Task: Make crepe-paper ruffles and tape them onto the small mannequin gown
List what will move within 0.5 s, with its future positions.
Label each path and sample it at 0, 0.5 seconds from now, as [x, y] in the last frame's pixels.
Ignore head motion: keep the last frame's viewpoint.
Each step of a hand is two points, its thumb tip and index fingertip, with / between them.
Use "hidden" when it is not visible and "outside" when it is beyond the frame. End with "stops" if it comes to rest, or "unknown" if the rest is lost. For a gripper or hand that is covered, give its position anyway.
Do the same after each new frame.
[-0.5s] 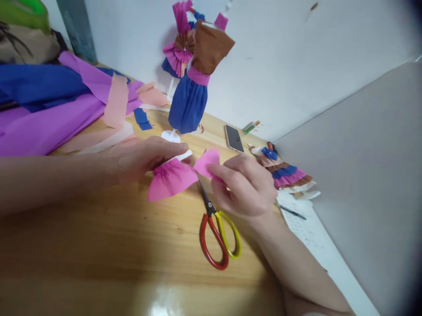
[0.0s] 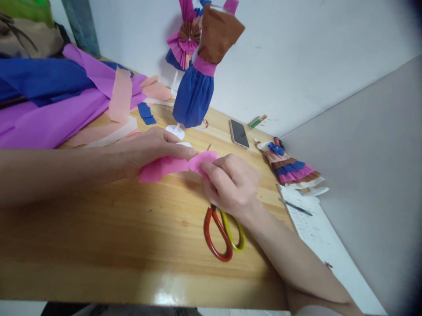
pink crepe-paper ruffle: [165, 175] [156, 177]
pink crepe-paper piece: [202, 162] [193, 167]
right hand: [206, 166]/[199, 173] [189, 174]/[190, 177]

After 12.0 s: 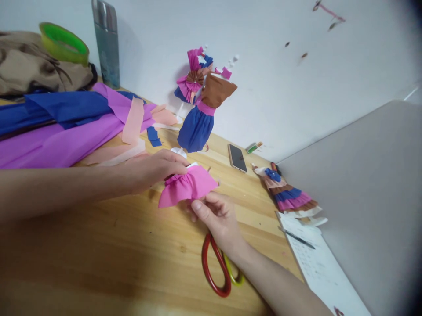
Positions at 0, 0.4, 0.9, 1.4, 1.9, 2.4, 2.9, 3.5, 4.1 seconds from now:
white tape roll: [189, 167] [189, 166] [188, 182] stops
pink crepe-paper ruffle: [177, 190] [176, 190] [166, 204] [165, 206] [165, 206] [166, 206] [167, 206] [168, 210] [167, 211]
pink crepe-paper piece: [202, 182] [205, 181] [195, 204] [198, 204] stops
left hand: [189, 175]/[183, 182] [190, 176]/[184, 185] [184, 194]/[177, 201] [182, 197]/[170, 201] [183, 196]/[172, 201] [182, 194]/[172, 201] [183, 193]/[173, 201] [184, 196]/[171, 201] [183, 196]/[168, 197]
right hand: [188, 200]/[199, 216] [183, 207]/[190, 221] [198, 180]/[204, 190] [194, 191]/[207, 196] [190, 199]/[199, 208] [191, 201]/[190, 206] [192, 195]/[199, 202] [191, 193]/[202, 201] [188, 194]/[201, 201]

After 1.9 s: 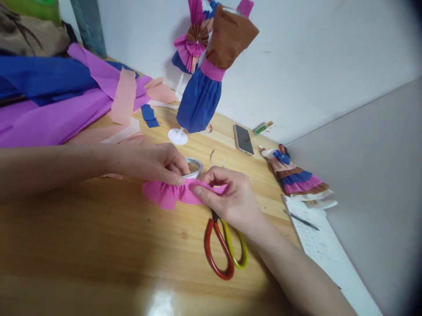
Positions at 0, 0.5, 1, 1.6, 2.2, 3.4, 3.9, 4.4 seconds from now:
pink crepe-paper piece: [198, 191] [199, 194] [200, 193] [201, 191] [200, 193] [203, 185] stops
left hand: [183, 182]/[169, 188] [181, 180]/[170, 188] [182, 179]/[171, 188] [184, 182]/[169, 188] [182, 182]/[164, 184] [197, 173]/[176, 184] unknown
right hand: [191, 186]/[201, 195] [192, 187]/[190, 193] [192, 181]/[200, 188] [192, 179]/[204, 187] [189, 180]/[203, 187] [198, 178]/[198, 186] [198, 171]/[204, 180] [195, 171]/[209, 186]

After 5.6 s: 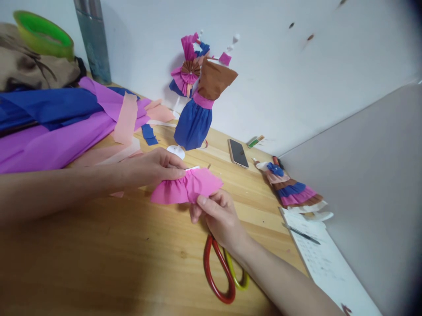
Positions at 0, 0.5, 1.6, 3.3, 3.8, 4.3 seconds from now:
white tape roll: [188, 169] [188, 168] [188, 172] [188, 184] [184, 193] [184, 188]
pink crepe-paper ruffle: [170, 190] [169, 189] [169, 194] [164, 209] [156, 221] [162, 218]
pink crepe-paper piece: [204, 184] [202, 183] [202, 188] [198, 208] [196, 214] [206, 202]
left hand: [192, 176]/[190, 191] [190, 175]/[185, 188] [190, 181]/[180, 192] [184, 197]/[182, 205] [181, 206]/[165, 210] unknown
right hand: [195, 196]/[195, 218] [186, 202]/[189, 221] [189, 199]/[195, 215] [200, 195]/[200, 195] [203, 192]/[202, 198] [206, 202]/[210, 200]

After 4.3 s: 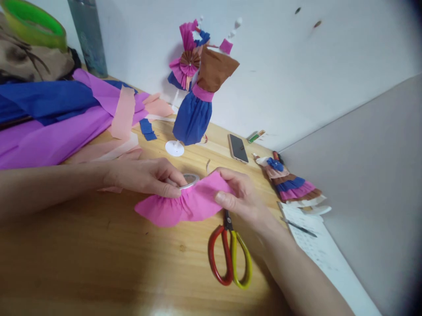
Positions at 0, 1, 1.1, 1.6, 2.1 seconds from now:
white tape roll: [183, 183] [185, 175] stops
pink crepe-paper ruffle: [161, 212] [171, 207] stops
right hand: [204, 197]/[209, 195] [194, 190]/[192, 198] [193, 191]/[192, 198] [194, 189]/[197, 194] [198, 183]/[206, 189]

